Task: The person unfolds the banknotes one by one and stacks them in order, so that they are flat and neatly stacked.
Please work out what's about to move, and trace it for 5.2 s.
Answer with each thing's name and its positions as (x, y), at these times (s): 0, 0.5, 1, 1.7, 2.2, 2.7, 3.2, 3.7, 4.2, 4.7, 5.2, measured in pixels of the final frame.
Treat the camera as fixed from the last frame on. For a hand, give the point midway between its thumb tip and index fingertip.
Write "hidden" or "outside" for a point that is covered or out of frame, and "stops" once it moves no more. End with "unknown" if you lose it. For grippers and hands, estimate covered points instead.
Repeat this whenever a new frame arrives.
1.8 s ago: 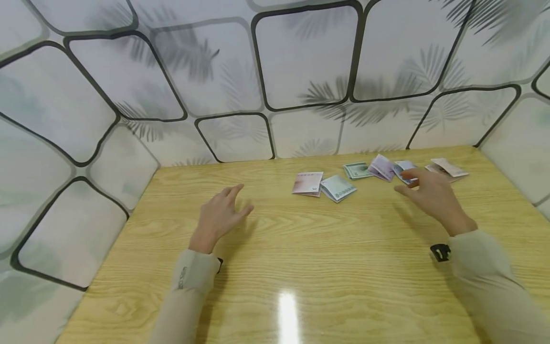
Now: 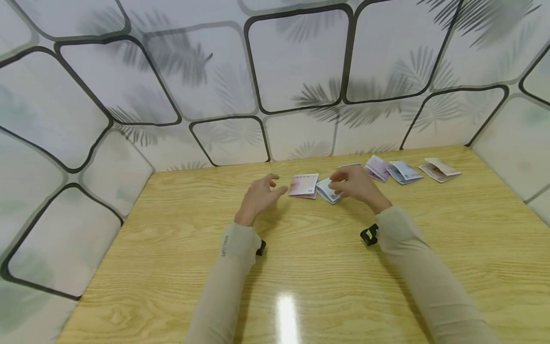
pink 100 banknote: (303, 185) (303, 185) (307, 184) (310, 184) (305, 188) (299, 183) (296, 178) (301, 180) (309, 183) (313, 189) (310, 201)
left hand: (283, 182) (292, 179) (302, 178) (308, 181) (295, 177) (283, 174) (282, 172) (272, 178) (280, 184) (283, 188) (279, 198)
right hand: (330, 183) (321, 186) (317, 190) (320, 190) (321, 187) (317, 187) (320, 183) (328, 179) (338, 179) (342, 187) (339, 200)

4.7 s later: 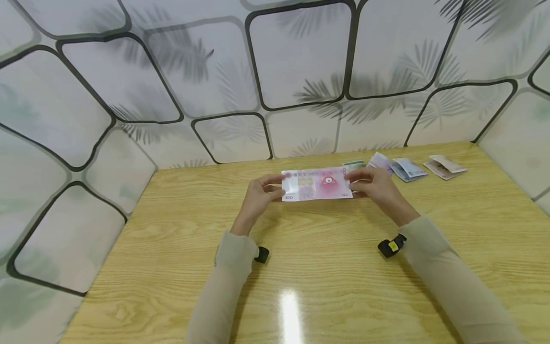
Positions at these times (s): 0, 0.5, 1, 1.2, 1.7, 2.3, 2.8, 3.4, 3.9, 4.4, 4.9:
pink 100 banknote: (316, 184) (313, 196) (303, 210) (298, 217) (286, 225) stops
left hand: (286, 184) (282, 194) (274, 209) (270, 214) (261, 222) (250, 220) (263, 203) (286, 192) (302, 187) (312, 186) (320, 185)
right hand: (346, 182) (343, 196) (332, 212) (327, 216) (318, 223) (322, 217) (344, 195) (362, 186) (367, 184) (366, 182) (363, 180)

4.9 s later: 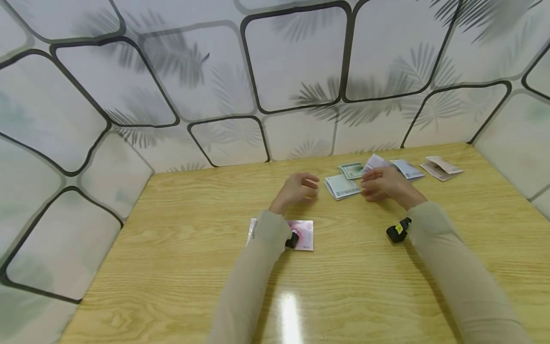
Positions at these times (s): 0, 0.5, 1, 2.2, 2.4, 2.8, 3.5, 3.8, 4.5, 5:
teal 50 banknote: (342, 186) (341, 185) (340, 185) (337, 187) (338, 186) (333, 181) (329, 184) (328, 184) (318, 189) (309, 199)
left hand: (318, 188) (328, 186) (327, 187) (316, 171) (311, 173) (302, 176) (300, 184) (297, 184) (286, 187) (278, 193)
right hand: (361, 182) (357, 182) (353, 183) (351, 187) (353, 184) (357, 181) (355, 179) (352, 180) (344, 188) (336, 200)

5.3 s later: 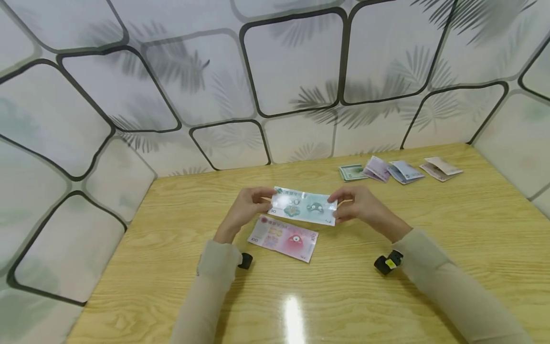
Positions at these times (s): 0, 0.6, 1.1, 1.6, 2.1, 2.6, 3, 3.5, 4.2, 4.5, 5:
teal 50 banknote: (302, 206) (286, 225) (281, 237) (284, 234) (290, 237) stops
left hand: (274, 199) (263, 214) (261, 225) (261, 229) (262, 214) (287, 198) (307, 192) (327, 188) (357, 186) (371, 185) (392, 186)
right hand: (330, 209) (316, 229) (313, 241) (313, 232) (321, 219) (345, 196) (363, 188) (393, 182) (431, 173) (445, 171) (453, 170)

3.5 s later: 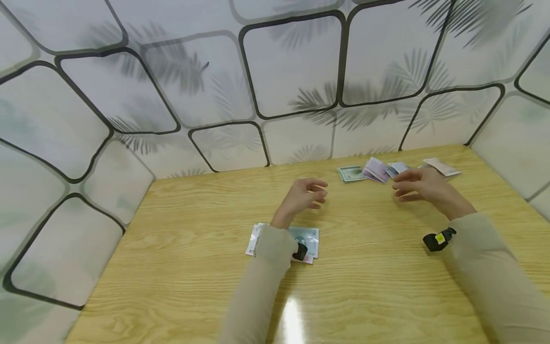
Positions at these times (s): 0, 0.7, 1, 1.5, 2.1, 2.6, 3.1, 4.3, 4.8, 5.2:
brown 20 banknote: (441, 167) (441, 167) (441, 167) (440, 169) (440, 168) (446, 176) (425, 198) (387, 181) (377, 180) (364, 181)
left hand: (327, 190) (356, 187) (370, 186) (391, 187) (392, 187) (390, 179) (396, 180) (349, 174) (342, 178) (331, 179)
right hand: (392, 183) (429, 174) (443, 172) (451, 171) (454, 163) (452, 151) (409, 169) (413, 178) (404, 179) (389, 180)

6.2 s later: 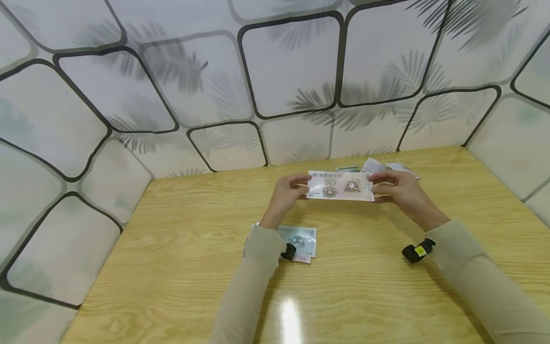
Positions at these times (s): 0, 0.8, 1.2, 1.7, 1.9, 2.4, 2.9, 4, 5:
brown 20 banknote: (340, 186) (328, 192) (316, 198) (307, 204) (304, 208) (293, 220) (285, 232) (286, 241) (286, 242)
left hand: (310, 183) (298, 189) (287, 194) (279, 200) (275, 204) (265, 215) (258, 223) (253, 227) (281, 200)
right hand: (369, 184) (356, 191) (344, 198) (336, 206) (332, 210) (321, 222) (313, 233) (318, 231) (353, 199)

